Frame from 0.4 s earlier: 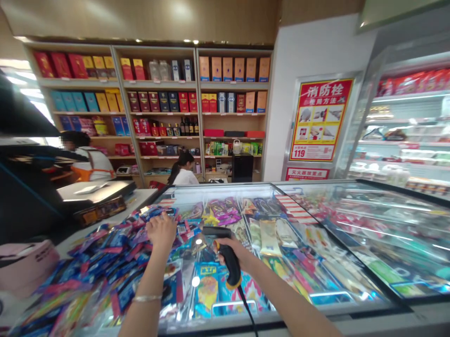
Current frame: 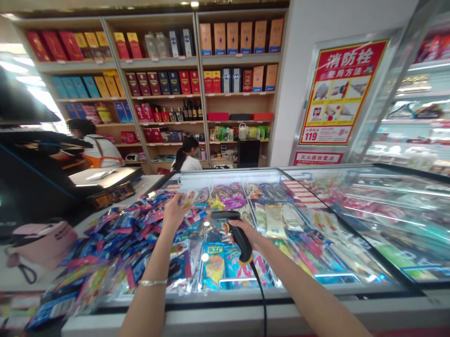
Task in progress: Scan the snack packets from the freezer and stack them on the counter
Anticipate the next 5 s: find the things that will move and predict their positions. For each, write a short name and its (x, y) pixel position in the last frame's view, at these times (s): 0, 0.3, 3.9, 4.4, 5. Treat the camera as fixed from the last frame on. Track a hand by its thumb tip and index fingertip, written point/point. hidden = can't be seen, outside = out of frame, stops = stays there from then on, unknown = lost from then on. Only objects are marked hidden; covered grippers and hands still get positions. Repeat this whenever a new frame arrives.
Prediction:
black and yellow barcode scanner: (237, 231) (243, 223) (238, 233) (253, 233) (382, 259)
clear yellowish snack packet: (186, 199) hidden hidden hidden (291, 227)
right hand: (229, 221)/(227, 227) (238, 213)/(235, 219) (224, 234)/(227, 237) (242, 224)/(242, 227) (370, 240)/(365, 246)

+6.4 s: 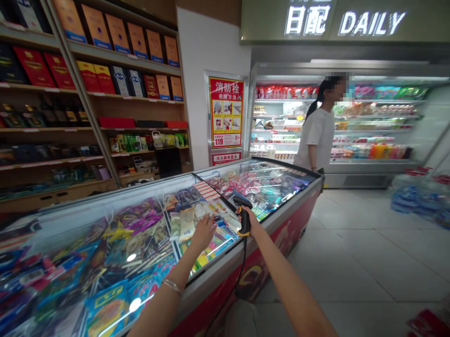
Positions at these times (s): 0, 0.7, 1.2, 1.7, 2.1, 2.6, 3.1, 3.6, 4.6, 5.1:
black and yellow barcode scanner: (243, 213) (234, 219) (151, 237) (123, 259) (121, 263) (116, 264) (115, 264) (113, 265) (114, 266) (159, 245)
blue and pink snack packet: hidden hidden hidden hidden (47, 269) (59, 268) (63, 269) (64, 266) (65, 267) (69, 259)
left hand: (216, 225)/(215, 215) (189, 230)/(188, 220) (67, 259)/(72, 249) (44, 281)/(38, 270) (52, 272)/(56, 253) (61, 272)/(66, 252) (70, 265)/(75, 248) (62, 273)/(73, 247) (58, 277)/(78, 253) (64, 267)/(80, 244)
right hand: (242, 206)/(240, 210) (230, 211)/(228, 215) (144, 228)/(141, 237) (111, 251)/(108, 261) (115, 249)/(109, 264) (104, 255)/(105, 264) (102, 256)/(103, 267) (101, 257)/(102, 267) (99, 261)/(101, 268) (152, 233)/(148, 245)

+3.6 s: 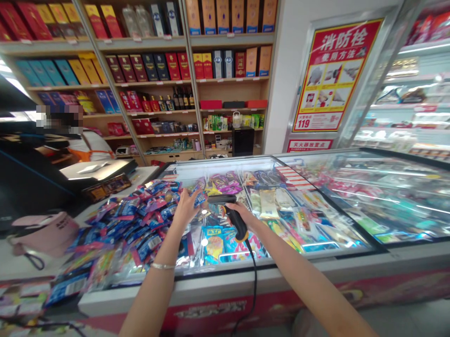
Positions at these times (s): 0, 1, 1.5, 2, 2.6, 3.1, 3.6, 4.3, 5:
black and yellow barcode scanner: (233, 213) (233, 214) (266, 213) (365, 225) (365, 221) (363, 226) (278, 208) (235, 213) (236, 211)
blue and pink snack packet: (198, 199) (198, 200) (201, 197) (295, 217) (321, 213) (309, 220) stops
left hand: (197, 204)/(202, 190) (195, 205)/(203, 194) (200, 201)/(206, 189) (292, 225)/(298, 215) (314, 225)/(318, 214) (306, 218)/(302, 202) (213, 195)/(212, 183) (197, 202)/(199, 193) (211, 201)/(209, 196)
right hand: (226, 204)/(224, 211) (226, 206)/(224, 212) (261, 201)/(256, 209) (365, 212)/(353, 213) (363, 212)/(358, 216) (353, 215)/(355, 216) (272, 198)/(272, 201) (228, 203)/(226, 209) (229, 202)/(227, 205)

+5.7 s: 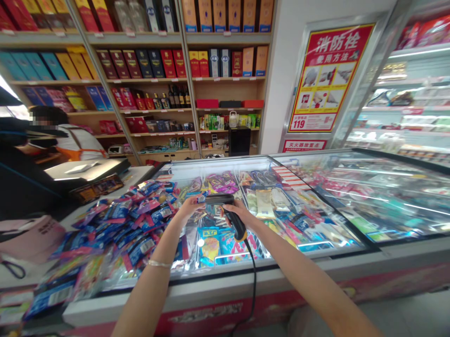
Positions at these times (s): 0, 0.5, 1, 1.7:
black and yellow barcode scanner: (231, 214) (231, 214) (248, 209) (350, 227)
blue and pink snack packet: (199, 199) (199, 200) (198, 195) (297, 218)
left hand: (208, 205)/(205, 196) (208, 205)/(205, 195) (208, 201)/(205, 193) (295, 220)/(296, 208)
right hand: (224, 206)/(223, 210) (224, 206)/(223, 209) (245, 199)/(241, 207) (347, 215)/(342, 217)

